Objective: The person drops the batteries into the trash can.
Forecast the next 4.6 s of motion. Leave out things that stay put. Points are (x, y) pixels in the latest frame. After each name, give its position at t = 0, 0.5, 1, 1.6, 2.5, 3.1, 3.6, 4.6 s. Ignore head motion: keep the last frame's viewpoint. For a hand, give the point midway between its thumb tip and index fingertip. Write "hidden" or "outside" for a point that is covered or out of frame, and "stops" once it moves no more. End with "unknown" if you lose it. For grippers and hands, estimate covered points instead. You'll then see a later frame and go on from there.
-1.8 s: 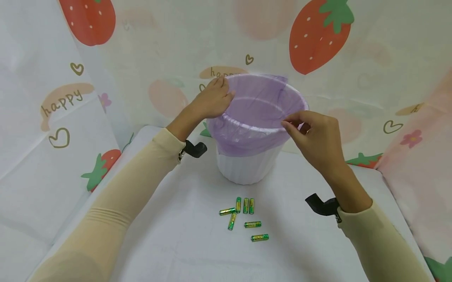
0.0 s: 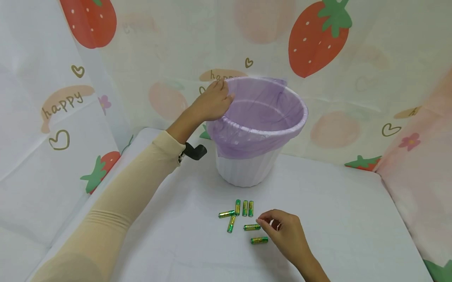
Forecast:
green and gold battery: (259, 240) (259, 240) (258, 240) (260, 242) (262, 241) (262, 239) (263, 236) (267, 223)
right hand: (253, 215) (251, 224) (253, 228) (252, 236) (253, 235) (252, 234) (253, 232) (259, 219)

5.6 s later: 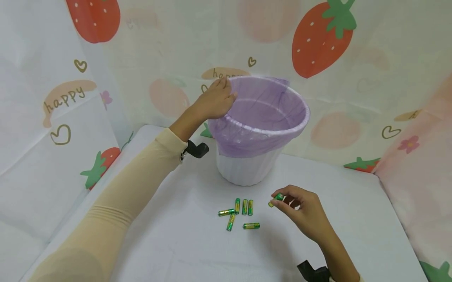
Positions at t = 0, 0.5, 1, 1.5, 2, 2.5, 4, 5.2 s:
green and gold battery: (276, 201) (282, 177) (284, 155) (284, 133) (284, 114) (278, 114) hidden hidden
right hand: (266, 196) (272, 177) (275, 158) (275, 136) (275, 118) (269, 118) (274, 119) (260, 187)

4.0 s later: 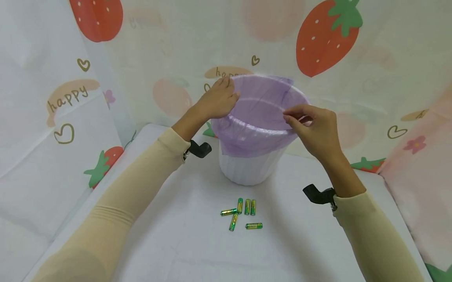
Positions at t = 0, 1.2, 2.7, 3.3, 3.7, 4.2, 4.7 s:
right hand: (278, 119) (263, 187) (252, 228) (252, 220) (251, 219) (253, 221) (253, 223)

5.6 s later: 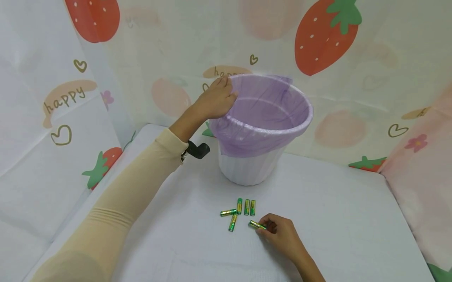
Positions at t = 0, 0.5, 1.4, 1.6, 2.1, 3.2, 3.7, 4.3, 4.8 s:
green and gold battery: (258, 226) (259, 221) (276, 196) (280, 186) (286, 158) (292, 112) (288, 109) hidden hidden
right hand: (253, 222) (254, 217) (271, 194) (275, 186) (281, 160) (287, 115) (282, 110) (280, 115) (281, 120)

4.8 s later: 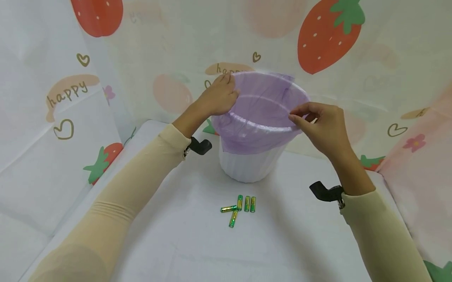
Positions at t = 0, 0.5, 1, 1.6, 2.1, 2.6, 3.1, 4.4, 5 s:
green and gold battery: (253, 204) (253, 204) (253, 204) (253, 204) (253, 204) (253, 204) (254, 204) (261, 206) (261, 208)
right hand: (283, 118) (276, 141) (263, 172) (250, 191) (246, 198) (248, 198) (248, 200) (256, 204) (257, 206)

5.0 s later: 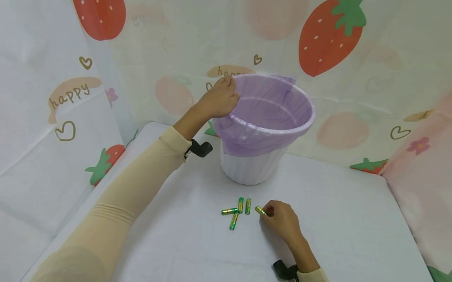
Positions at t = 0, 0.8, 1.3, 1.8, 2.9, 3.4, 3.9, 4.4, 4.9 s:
green and gold battery: (262, 211) (263, 203) (268, 195) (278, 179) (289, 131) (287, 119) (286, 116) (282, 120) hidden
right hand: (258, 210) (257, 200) (262, 193) (272, 179) (282, 135) (281, 122) (279, 120) (277, 123) (277, 124)

